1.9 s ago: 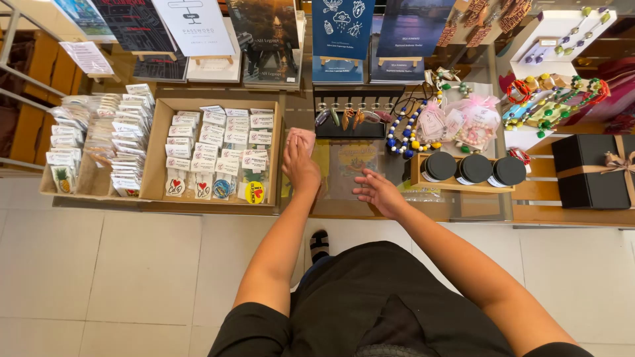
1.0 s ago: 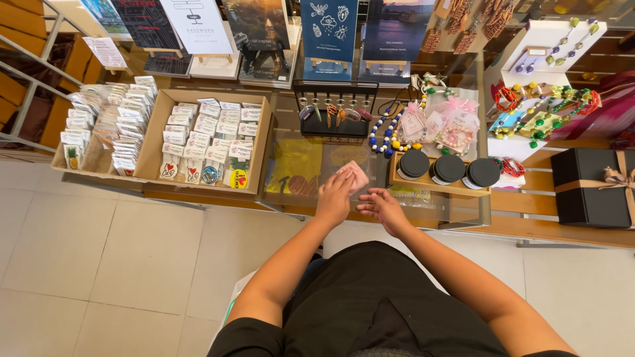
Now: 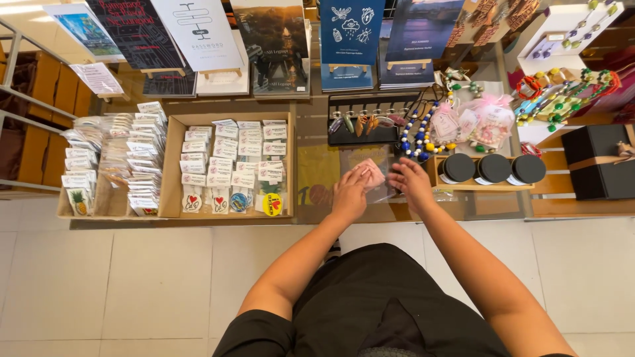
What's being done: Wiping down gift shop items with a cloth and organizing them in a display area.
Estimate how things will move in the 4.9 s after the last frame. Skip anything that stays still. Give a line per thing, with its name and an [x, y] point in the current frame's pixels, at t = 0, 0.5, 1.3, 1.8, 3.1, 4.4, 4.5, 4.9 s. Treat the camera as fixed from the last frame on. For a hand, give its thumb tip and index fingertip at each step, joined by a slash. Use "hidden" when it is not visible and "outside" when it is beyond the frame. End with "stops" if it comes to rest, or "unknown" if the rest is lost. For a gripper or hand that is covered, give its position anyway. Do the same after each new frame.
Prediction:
pink cloth: [368, 175] [337, 162] [321, 147] [314, 137] [322, 144] [337, 164] stops
black jewelry rack with pendants: [365, 122] [365, 122] [368, 121] [369, 113] [369, 111] [346, 106] [346, 105] [340, 112]
left hand: [363, 192]/[370, 174] [337, 183]/[336, 162] [326, 162]/[319, 143] [320, 152]/[312, 133] [326, 161]/[322, 143] [342, 156]/[332, 137] [342, 153]/[330, 135] [341, 159]/[331, 145]
right hand: [403, 165]/[403, 159] [415, 128]/[420, 117] [408, 115]/[401, 112] [408, 105]/[402, 102] [409, 100]/[403, 98] [372, 131]/[372, 124] [372, 131]/[371, 123] [362, 131]/[361, 122]

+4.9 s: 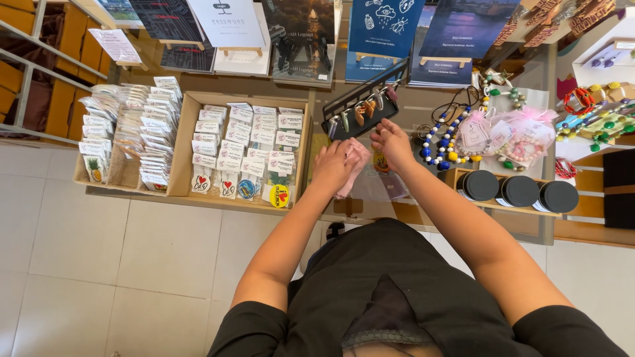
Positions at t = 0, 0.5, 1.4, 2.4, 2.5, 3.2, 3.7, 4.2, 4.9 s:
pink cloth: [353, 164] [352, 174] [349, 186] [375, 142] [378, 131] [375, 110] [378, 92] [422, 97] [414, 103]
black jewelry rack with pendants: [362, 107] [343, 123] [319, 138] [326, 132] stops
left hand: [357, 160]/[348, 143] [353, 178]/[343, 163] [350, 196]/[338, 179] [394, 165]/[387, 141] [396, 153]/[390, 129] [395, 127]/[386, 110] [386, 109]/[385, 89] [422, 118]/[431, 102] [413, 125]/[421, 106]
right hand: [384, 130]/[384, 120] [367, 131]/[365, 122] [343, 141]/[337, 133] [423, 182]/[424, 170] [420, 182]/[422, 170] [422, 174]/[420, 161] [426, 174]/[424, 161] [423, 173]/[421, 160] [419, 174]/[420, 160]

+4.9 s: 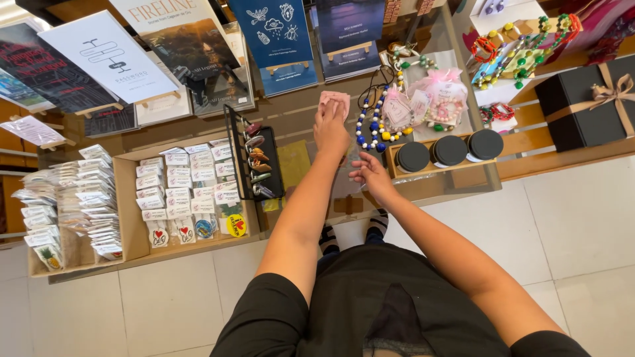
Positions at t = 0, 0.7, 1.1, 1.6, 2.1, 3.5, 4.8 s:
pink cloth: [334, 105] [326, 133] [344, 167] [347, 153] [370, 195] [441, 189] [353, 192]
left hand: [341, 126]/[343, 106] [333, 150]/[337, 133] [345, 181]/[354, 173] [354, 171]/[357, 154] [363, 211]/[376, 196] [433, 211]/[447, 191] [354, 211]/[358, 192]
right hand: [364, 167]/[362, 153] [367, 180]/[368, 166] [370, 192]/[366, 179] [393, 202]/[384, 194] [407, 200]/[399, 198] [472, 193]/[464, 187] [398, 225]/[395, 215]

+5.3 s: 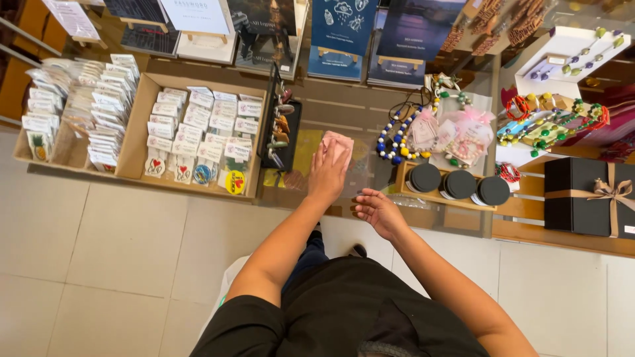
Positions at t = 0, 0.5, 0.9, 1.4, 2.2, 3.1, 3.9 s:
pink cloth: [337, 149] [362, 109] [378, 140] [354, 165] [343, 153] [358, 112] [373, 114]
left hand: [345, 168]/[348, 152] [371, 128]/[375, 112] [373, 152]/[386, 146] [338, 160]/[343, 154] [353, 168]/[356, 153] [363, 129]/[368, 108] [378, 129]/[385, 108]
right hand: [366, 197]/[365, 191] [369, 178]/[368, 173] [382, 170]/[383, 163] [363, 156]/[372, 150] [373, 146]/[374, 141] [389, 150]/[385, 147] [385, 157]/[380, 155]

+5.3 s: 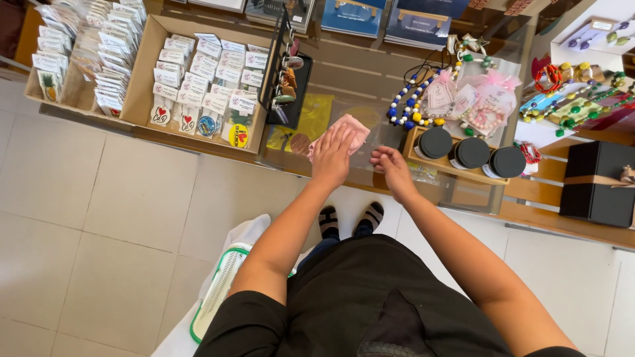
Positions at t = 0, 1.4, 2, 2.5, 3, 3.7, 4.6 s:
pink cloth: [342, 137] [437, 195] [465, 212] [356, 143] [359, 96] [358, 53] outside
left hand: [347, 152]/[354, 133] [436, 205]/[448, 195] [454, 217]/[472, 212] [345, 158]/[362, 145] [355, 112]/[364, 97] [352, 73]/[356, 49] outside
right hand: [384, 156]/[380, 147] [480, 208]/[468, 206] [485, 201]/[481, 211] [415, 172]/[414, 184] [374, 107]/[369, 113] outside outside

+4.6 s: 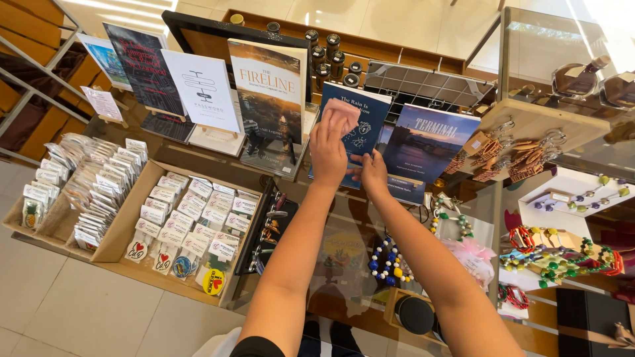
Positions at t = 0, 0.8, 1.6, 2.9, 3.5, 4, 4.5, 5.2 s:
pink cloth: [341, 116] [359, 142] [330, 169] [326, 177] [329, 209] [340, 210] [319, 235] [334, 244]
left hand: [337, 134]/[347, 117] [359, 157]/[365, 144] [332, 185]/[334, 169] [329, 191]/[330, 176] [334, 230]/[335, 210] [342, 230]/[345, 211] [319, 254]/[322, 235] [334, 270]/[338, 246]
right hand: [368, 155]/[369, 149] [367, 154]/[364, 157] [366, 159]/[368, 151] [365, 198]/[369, 179] [351, 221]/[363, 203] [345, 261]/[361, 246] [338, 289]/[344, 268] [343, 289]/[348, 272]

